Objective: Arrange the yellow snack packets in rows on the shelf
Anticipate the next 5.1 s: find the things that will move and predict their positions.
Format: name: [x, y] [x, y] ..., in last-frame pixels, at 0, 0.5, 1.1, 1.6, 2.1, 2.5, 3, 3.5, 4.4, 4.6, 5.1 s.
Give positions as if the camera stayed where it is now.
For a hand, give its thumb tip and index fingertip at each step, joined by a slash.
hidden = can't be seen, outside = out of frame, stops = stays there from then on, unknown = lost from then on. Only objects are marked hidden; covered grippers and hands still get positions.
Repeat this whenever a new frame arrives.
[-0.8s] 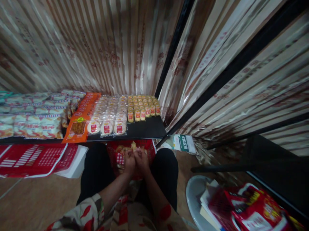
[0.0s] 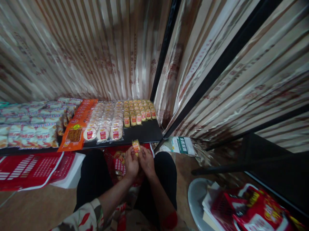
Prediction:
yellow snack packet: [136, 147] [140, 136] [143, 131] [145, 128] [146, 124] [146, 121] stops
left hand: [134, 154]/[134, 147] [138, 143]/[138, 137] [141, 137]/[142, 131] [144, 132]/[144, 128] [144, 129]/[146, 125] stops
right hand: [140, 150]/[139, 147] [144, 141]/[143, 137] [146, 135]/[146, 131] [147, 131]/[147, 127] [148, 126]/[148, 123] [148, 124]/[148, 121] [147, 122]/[147, 119] stops

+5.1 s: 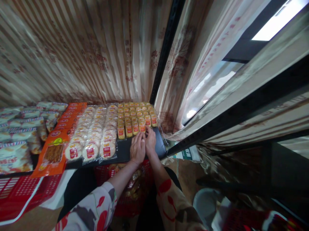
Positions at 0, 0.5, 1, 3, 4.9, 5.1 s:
left hand: [142, 140]/[143, 133] [143, 141]/[144, 135] [141, 152]/[144, 148] unknown
right hand: [145, 133]/[145, 126] [146, 134]/[147, 127] [146, 144]/[145, 138] unknown

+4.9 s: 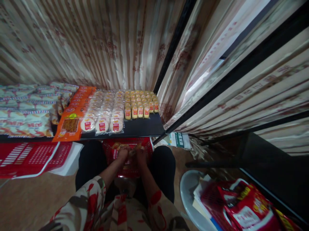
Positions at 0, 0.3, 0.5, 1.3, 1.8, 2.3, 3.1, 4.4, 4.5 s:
yellow snack packet: hidden [133, 153] [134, 152] [136, 149] [139, 150] [139, 149] [139, 142] [152, 122] [153, 122]

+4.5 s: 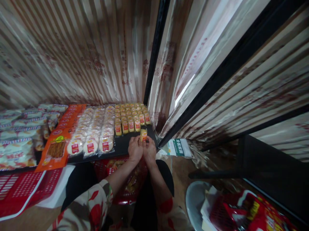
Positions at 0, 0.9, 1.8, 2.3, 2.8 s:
yellow snack packet: [144, 135] [147, 128] [147, 123] stops
left hand: [139, 141]/[141, 137] [144, 133]/[144, 129] [148, 129]/[148, 125] [149, 131]/[149, 124] [151, 132]/[153, 125]
right hand: [145, 141]/[145, 136] [146, 134]/[150, 127] [148, 131]/[150, 123] [147, 132]/[145, 125] [145, 132]/[144, 125]

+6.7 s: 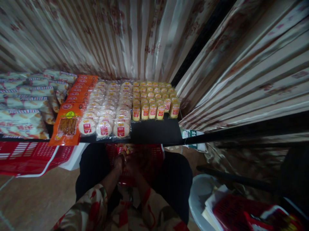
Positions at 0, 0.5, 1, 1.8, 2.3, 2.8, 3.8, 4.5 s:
yellow snack packet: hidden [129, 155] [135, 157] [142, 158] [149, 156] [153, 153] [168, 132] [169, 127]
left hand: [123, 153]/[125, 155] [128, 155]/[128, 156] [131, 153]/[130, 150] [138, 157]/[138, 153] [149, 158]/[146, 153] [154, 159]/[154, 157] [164, 137]/[165, 134] [164, 130]/[166, 128]

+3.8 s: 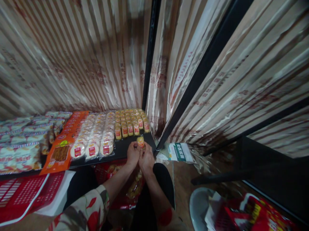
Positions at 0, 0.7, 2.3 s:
yellow snack packet: [141, 142] [143, 139] [143, 129]
left hand: [139, 146]/[139, 144] [140, 142]/[141, 140] [142, 134]/[142, 130]
right hand: [143, 149]/[143, 142] [144, 146]/[145, 139] [144, 136]/[146, 128]

